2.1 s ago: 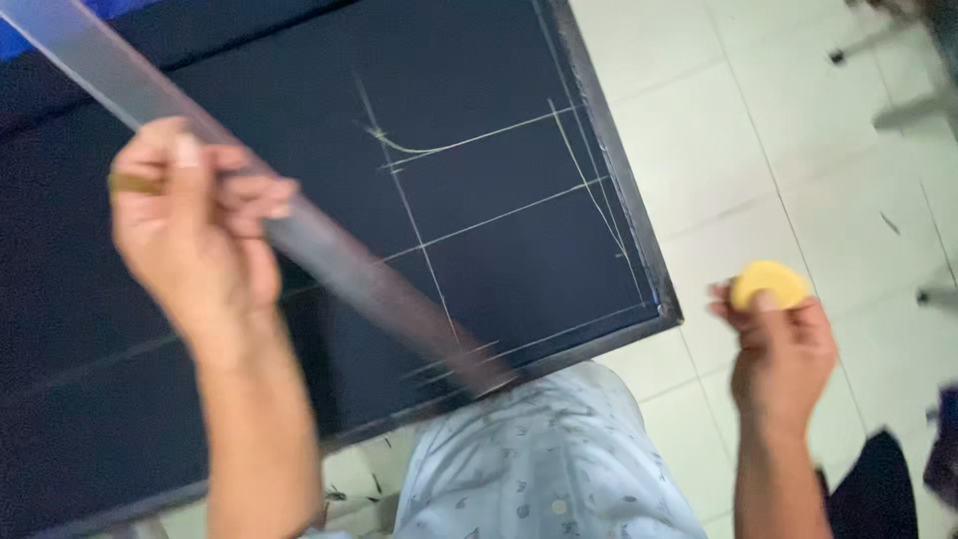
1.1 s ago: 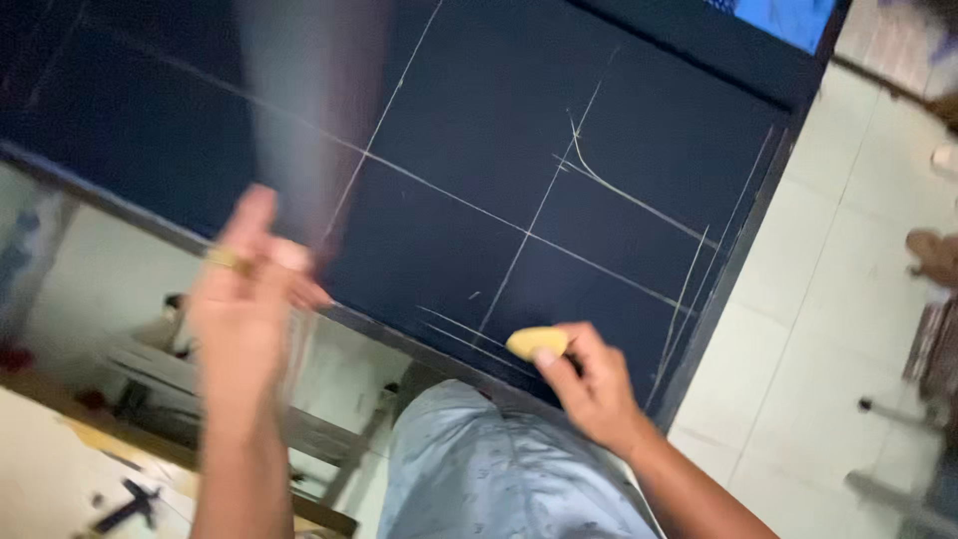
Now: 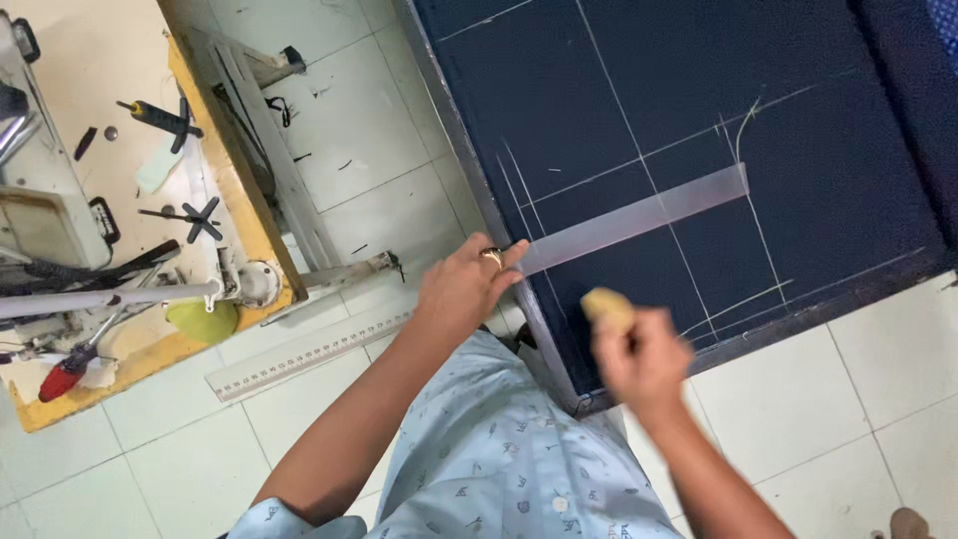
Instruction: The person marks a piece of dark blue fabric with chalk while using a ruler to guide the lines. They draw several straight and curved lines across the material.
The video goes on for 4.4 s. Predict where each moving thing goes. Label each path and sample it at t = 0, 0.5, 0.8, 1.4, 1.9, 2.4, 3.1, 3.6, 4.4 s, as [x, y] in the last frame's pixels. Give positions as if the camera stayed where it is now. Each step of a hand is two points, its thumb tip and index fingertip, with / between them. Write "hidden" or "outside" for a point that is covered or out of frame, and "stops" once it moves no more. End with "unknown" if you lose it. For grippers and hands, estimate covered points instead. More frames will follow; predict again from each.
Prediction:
long translucent ruler: [486, 271] [485, 273] [479, 230] [480, 240] [470, 211] [463, 189] [464, 176] [473, 166] [489, 152]
yellow tailor's chalk: [606, 308] [581, 279] [635, 325] [691, 397] [659, 368] [650, 378] [646, 373] [608, 321] [570, 263]
left hand: [521, 277]/[523, 251] [519, 277]/[520, 256] [493, 225]/[505, 190] [511, 271]/[479, 259] [486, 220]/[462, 206] [484, 206]/[458, 192] [490, 201]/[468, 190] [499, 195]/[478, 183] [509, 185]/[491, 172]
right hand: [609, 322]/[620, 323] [581, 284]/[589, 286] [631, 338]/[645, 339] [696, 408]/[695, 414] [658, 376]/[663, 375] [652, 382]/[651, 381] [644, 381]/[652, 373] [608, 325]/[611, 322] [569, 266]/[576, 269]

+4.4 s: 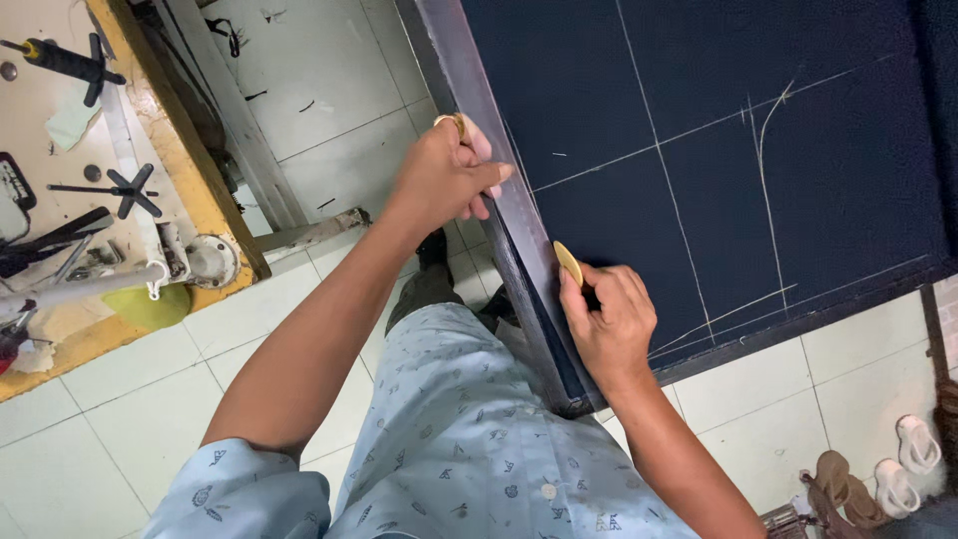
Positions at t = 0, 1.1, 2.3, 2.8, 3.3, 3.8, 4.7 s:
long translucent ruler: [482, 127] [461, 206] [397, 170] [482, 160] [581, 141] [609, 193] [694, 52]
yellow tailor's chalk: [569, 264] [684, 353] [605, 283] [834, 177] [579, 288] [571, 343] [781, 369]
left hand: [504, 169]/[483, 151] [477, 214]/[448, 202] [467, 215]/[439, 217] [517, 222]/[494, 197] [566, 198]/[565, 167] [589, 242]/[589, 210] [688, 98]/[673, 56]
right hand: [567, 267]/[576, 270] [678, 358]/[688, 357] [607, 285]/[615, 281] [825, 184]/[832, 210] [573, 289]/[573, 301] [556, 348]/[561, 364] [772, 372]/[773, 371]

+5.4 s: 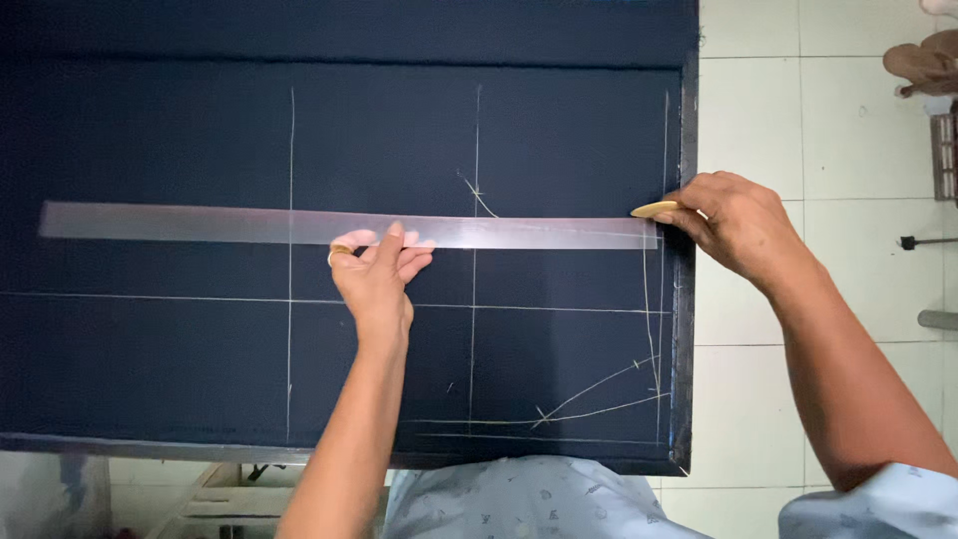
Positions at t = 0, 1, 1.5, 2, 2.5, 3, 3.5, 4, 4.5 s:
long translucent ruler: [356, 229] [311, 204] [292, 147] [303, 93] [400, 120] [604, 220] [638, 200] [635, 188] [648, 190]
yellow tailor's chalk: [656, 210] [541, 213] [525, 209] [509, 199] [568, 210] [690, 403] [692, 403] [687, 390] [678, 289]
left hand: [395, 227]/[368, 238] [391, 215]/[368, 221] [381, 184]/[361, 185] [397, 153]/[376, 152] [439, 163]/[417, 148] [625, 254]/[604, 235] [650, 230]/[629, 209] [645, 221]/[627, 200] [646, 221]/[634, 200]
right hand: [662, 215]/[664, 204] [546, 221]/[549, 215] [528, 214]/[532, 210] [511, 206]/[519, 205] [557, 224]/[568, 236] [683, 407]/[688, 422] [687, 405]/[694, 427] [681, 392]/[688, 414] [671, 291]/[679, 315]

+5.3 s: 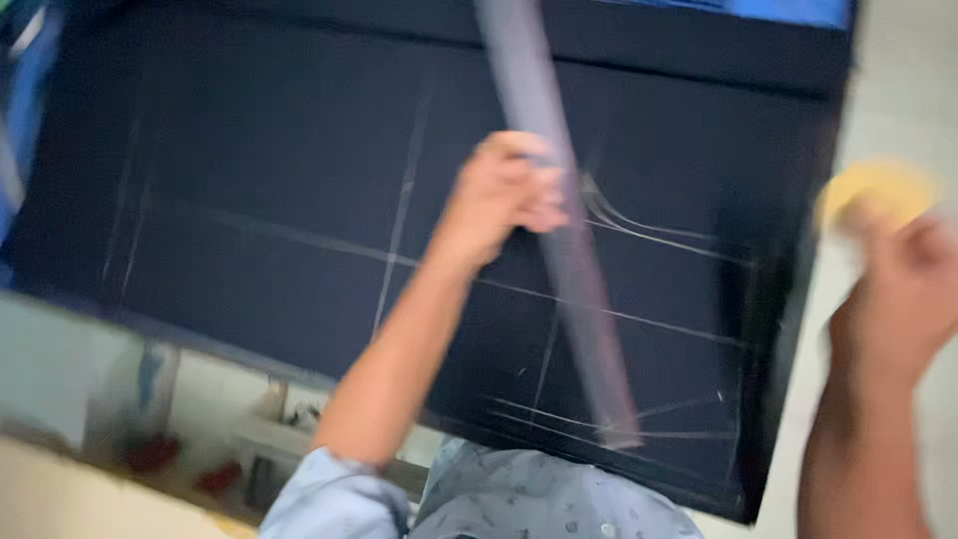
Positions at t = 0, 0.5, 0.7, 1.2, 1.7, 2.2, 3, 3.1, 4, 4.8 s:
long translucent ruler: [551, 165] [229, 350] [201, 374] [150, 341] [116, 362] [130, 334] [102, 381] [104, 385] [97, 400] [105, 399]
yellow tailor's chalk: [876, 195] [367, 391] [355, 349] [155, 229] [93, 350] [154, 221] [186, 157] [189, 157] [195, 164] [158, 271]
left hand: [552, 180]/[541, 153] [237, 331]/[240, 351] [217, 366]/[205, 344] [155, 341]/[139, 320] [116, 364]/[103, 346] [151, 333]/[124, 309] [121, 362]/[110, 346] [125, 362]/[113, 347] [120, 362]/[109, 369] [124, 363]/[118, 354]
right hand: [864, 205]/[884, 188] [365, 400]/[387, 397] [352, 356]/[369, 359] [153, 232]/[165, 208] [99, 354]/[125, 349] [152, 225]/[158, 224] [183, 161]/[200, 161] [186, 161]/[203, 158] [199, 168]/[199, 164] [160, 274]/[163, 271]

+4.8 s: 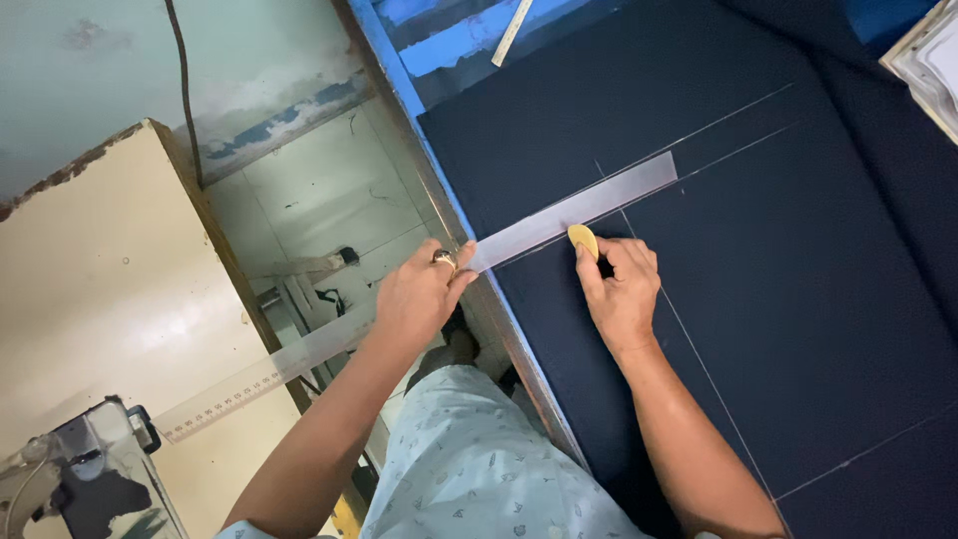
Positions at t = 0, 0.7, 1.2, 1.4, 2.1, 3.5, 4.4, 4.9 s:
long translucent ruler: [427, 284] [409, 253] [508, 181] [548, 240] [551, 224] [656, 179] [655, 183] [628, 129]
yellow tailor's chalk: [582, 241] [586, 289] [721, 333] [667, 286] [558, 172] [700, 198] [679, 349] [661, 411]
left hand: [472, 276]/[467, 256] [438, 249]/[420, 236] [526, 187]/[504, 180] [553, 224]/[533, 218] [557, 225]/[539, 221] [662, 158]/[636, 156] [658, 160]/[639, 159] [631, 113]/[632, 109]
right hand: [582, 246]/[586, 247] [595, 309]/[595, 318] [717, 340]/[721, 344] [663, 295]/[670, 297] [559, 183]/[569, 184] [693, 206]/[703, 209] [675, 355]/[689, 382] [655, 416]/[659, 438]

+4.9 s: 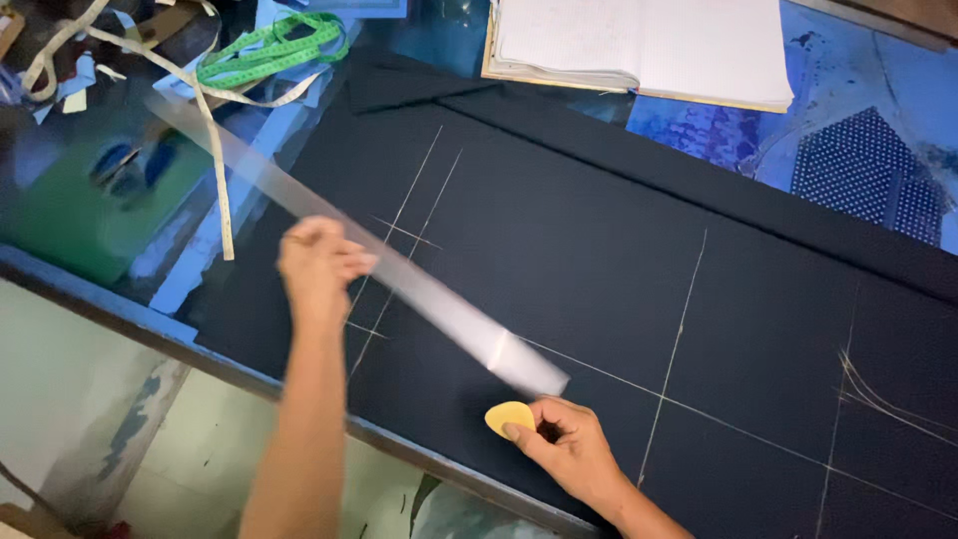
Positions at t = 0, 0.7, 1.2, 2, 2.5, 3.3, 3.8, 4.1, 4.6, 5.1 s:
long translucent ruler: [344, 240] outside outside outside outside outside outside outside [448, 457] [550, 315]
yellow tailor's chalk: [510, 419] [706, 489] [808, 349] [726, 310] [718, 348] [663, 478] [659, 489] [652, 488] [746, 472] [783, 363]
left hand: [335, 230]/[335, 226] [607, 523]/[597, 538] [603, 528]/[579, 507] [604, 528]/[580, 523] [614, 535]/[589, 506] [609, 530]/[588, 500] [608, 530]/[588, 502] outside/[540, 537] [432, 439]/[439, 453] [449, 288]/[437, 323]
right hand: [508, 427]/[525, 441] [710, 498]/[727, 502] [802, 353]/[806, 349] [729, 314]/[737, 322] [724, 356]/[727, 351] [664, 484]/[664, 479] [659, 492]/[661, 489] [656, 493]/[659, 489] [753, 482]/[740, 468] [780, 365]/[789, 381]

